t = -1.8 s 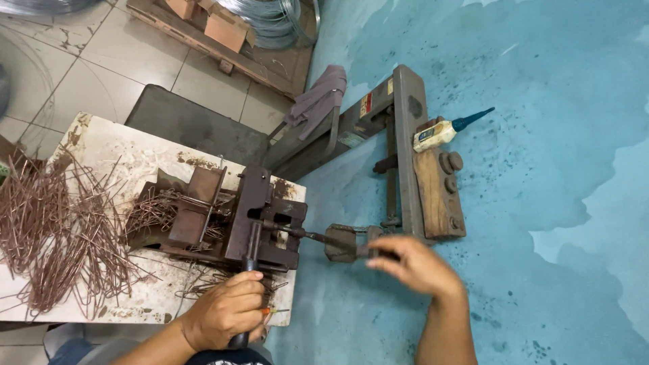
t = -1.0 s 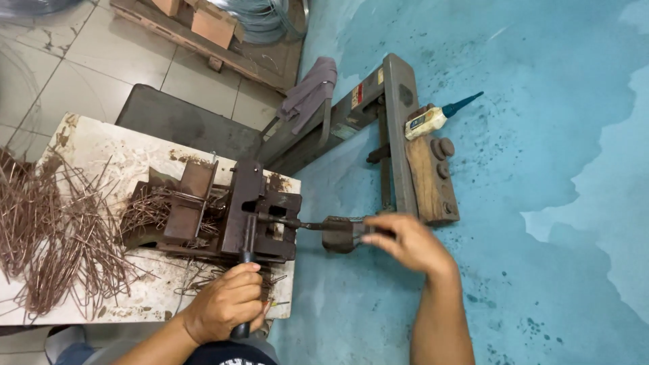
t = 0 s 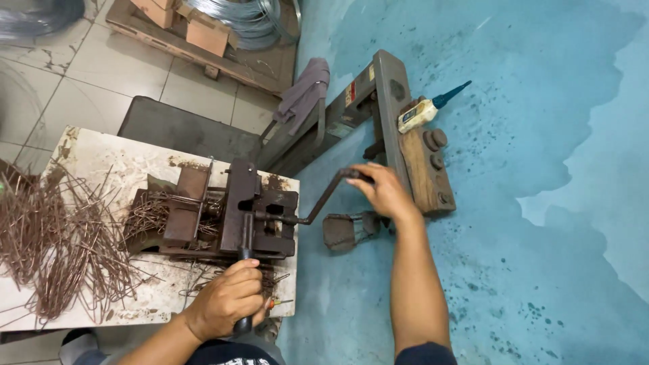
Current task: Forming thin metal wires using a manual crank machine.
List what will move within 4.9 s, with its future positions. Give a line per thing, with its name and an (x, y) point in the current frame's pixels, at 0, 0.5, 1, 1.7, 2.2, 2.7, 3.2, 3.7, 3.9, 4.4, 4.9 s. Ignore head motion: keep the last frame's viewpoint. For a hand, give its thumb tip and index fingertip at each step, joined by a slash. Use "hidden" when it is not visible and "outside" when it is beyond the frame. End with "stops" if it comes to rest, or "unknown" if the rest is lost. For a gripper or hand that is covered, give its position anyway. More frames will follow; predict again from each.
metal crank handle: (324, 198) (301, 230) (334, 267) (327, 264) (315, 245) (309, 249) (310, 239) stops
clamp lever with black grip: (245, 250) (247, 247) (270, 214) (253, 107) (258, 94) stops
thin bent copper wire pieces: hidden hidden hidden hidden hidden hidden hidden (125, 289) (125, 289) (141, 280) (210, 283)
left hand: (273, 301)/(252, 309) (273, 296)/(252, 303) (318, 220)/(290, 235) (270, 84)/(257, 69) (213, 206)/(214, 190) (208, 213)/(209, 212) (148, 222)/(152, 213) (115, 305)/(117, 294) (114, 297)/(118, 281) (129, 284)/(130, 266) (193, 273)/(203, 269)
right hand: (348, 181)/(348, 168) (286, 258)/(286, 254) (315, 302)/(335, 308) (302, 293)/(314, 295) (294, 278)/(306, 256) (296, 277)/(306, 261) (218, 304)/(220, 296) (141, 290)/(149, 286) (134, 295)/(144, 289) (162, 301)/(168, 296) (223, 300)/(218, 297)

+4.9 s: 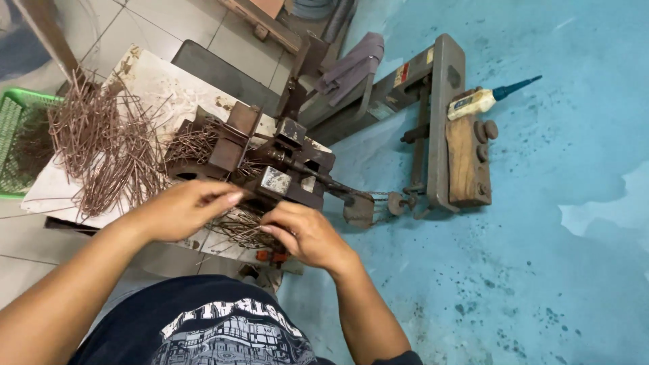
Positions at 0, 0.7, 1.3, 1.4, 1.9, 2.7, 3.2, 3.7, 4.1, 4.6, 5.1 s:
thin bent copper wire pieces: (253, 210) (285, 212) (286, 223) (286, 221) (280, 205) (280, 209) (283, 205) (288, 155) (276, 150) (274, 157) hidden
left hand: (240, 197)/(244, 199) (284, 210)/(286, 212) (284, 206)/(287, 207) (285, 205)/(287, 206) (262, 185)/(267, 183) (261, 184)/(267, 185) (254, 180)/(264, 176) (245, 142)/(247, 134) (249, 166)/(259, 135) (266, 155)/(257, 154) (244, 158)/(248, 154)
right hand: (265, 226)/(260, 223) (283, 217)/(266, 207) (288, 226)/(263, 222) (286, 228)/(263, 223) (295, 221)/(282, 221) (301, 233)/(286, 236) (300, 231)/(288, 231) (326, 175)/(325, 175) (297, 155)/(295, 158) (288, 173)/(287, 170) (343, 208)/(353, 198)

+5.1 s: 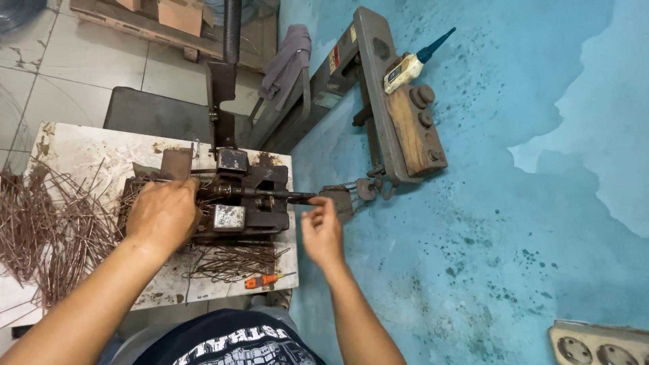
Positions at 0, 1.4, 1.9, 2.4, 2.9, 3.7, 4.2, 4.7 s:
metal crank handle: (309, 198) (298, 211) (298, 220) (314, 225) (298, 165) (301, 163) (307, 207) (294, 199)
clamp lever with black grip: (230, 64) (230, 64) (234, 73) (238, 215) stops
left hand: (186, 203)/(192, 196) (217, 156)/(203, 125) (275, 15)/(260, 13) (275, 250)/(252, 258) (265, 259)/(253, 266) (265, 262)/(248, 270) (262, 262)/(247, 272) (264, 256)/(248, 266)
right hand: (304, 217)/(311, 203) (281, 246)/(284, 227) (285, 249)/(286, 234) (326, 270)/(323, 269) (304, 145)/(304, 135) (311, 143)/(311, 130) (338, 251)/(330, 243) (295, 223)/(302, 220)

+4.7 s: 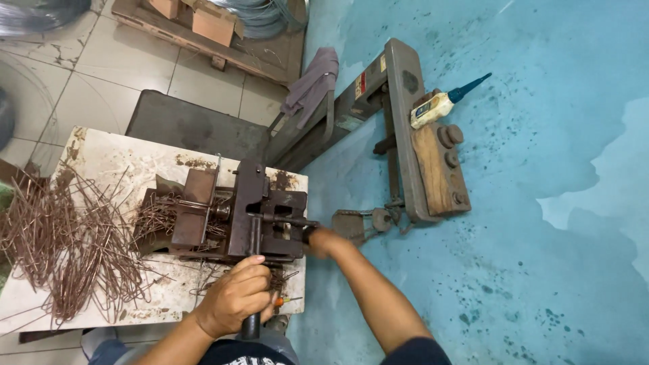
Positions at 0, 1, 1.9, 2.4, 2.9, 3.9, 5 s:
metal crank handle: (309, 229) (314, 264) (310, 238) (333, 279) (336, 279) (327, 261) (321, 248)
clamp lever with black grip: (255, 249) (254, 251) (256, 248) (275, 203) (265, 115) (269, 96) (269, 96)
left hand: (277, 295)/(260, 304) (276, 297)/(260, 306) (280, 297)/(265, 306) (317, 220)/(296, 231) (293, 94)/(277, 67) (221, 226)/(221, 217) (104, 322)/(113, 306)
right hand: (306, 250)/(313, 247) (317, 310)/(316, 296) (296, 266)/(299, 260) (315, 307)/(338, 314) (317, 303)/(333, 309) (313, 294)/(321, 293) (146, 274)/(149, 278)

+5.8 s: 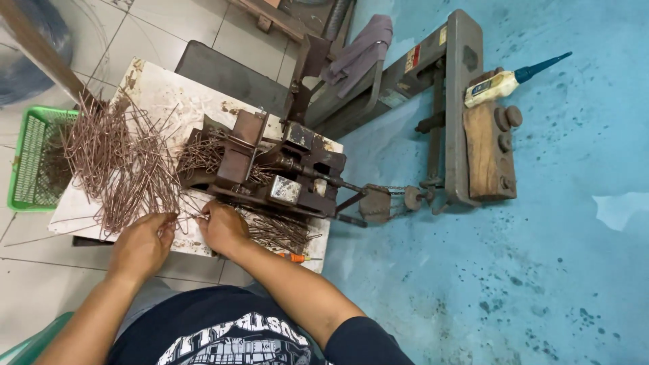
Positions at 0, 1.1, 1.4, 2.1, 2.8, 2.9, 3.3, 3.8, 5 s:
thin bent copper wire pieces: (189, 215) (273, 229) (287, 217) (298, 225) (289, 180) (294, 177) (282, 157) (279, 161) hidden
left hand: (170, 227)/(171, 216) (272, 230)/(275, 223) (294, 213)/(292, 206) (298, 201)/(298, 206) (263, 162)/(268, 154) (260, 160)/(265, 152) (237, 157)/(239, 145) (265, 183)/(269, 146) (257, 176)/(262, 158)
right hand: (197, 219)/(203, 214) (277, 216)/(275, 215) (298, 214)/(290, 216) (300, 221)/(281, 224) (317, 215)/(315, 218) (327, 199)/(327, 204) (321, 168)/(323, 173) (300, 172)/(303, 176) (351, 202)/(354, 216)

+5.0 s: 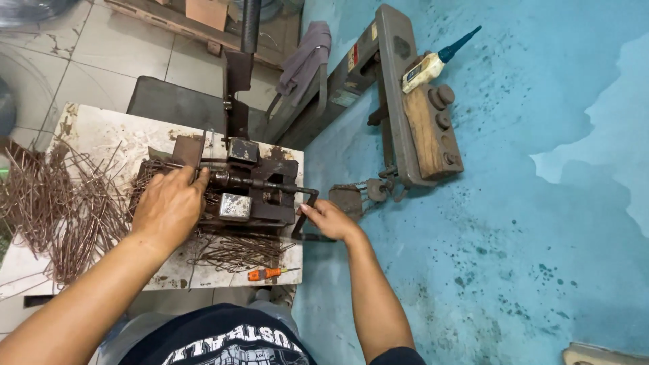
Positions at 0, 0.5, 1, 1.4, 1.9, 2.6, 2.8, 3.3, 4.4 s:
metal crank handle: (304, 214) (312, 173) (312, 189) (310, 199) (310, 221) (324, 217) (335, 173) (302, 191) (304, 216)
clamp lever with black grip: (246, 55) (246, 55) (246, 55) (246, 55) (246, 55) (252, 69) (246, 188) (246, 215) (247, 221)
left hand: (199, 198)/(204, 179) (191, 193)/(206, 158) (194, 196)/(220, 153) (206, 199)/(217, 152) outside (302, 32)/(270, 53) (292, 207)/(260, 223) (266, 261)/(254, 268) (267, 263)/(246, 274)
right hand: (309, 205)/(316, 218) (308, 196)/(307, 168) (301, 203)/(297, 192) (300, 218)/(302, 217) (304, 263)/(304, 260) (327, 262)/(323, 250) (354, 190)/(360, 179) (301, 205)/(303, 202) (319, 270)/(318, 263)

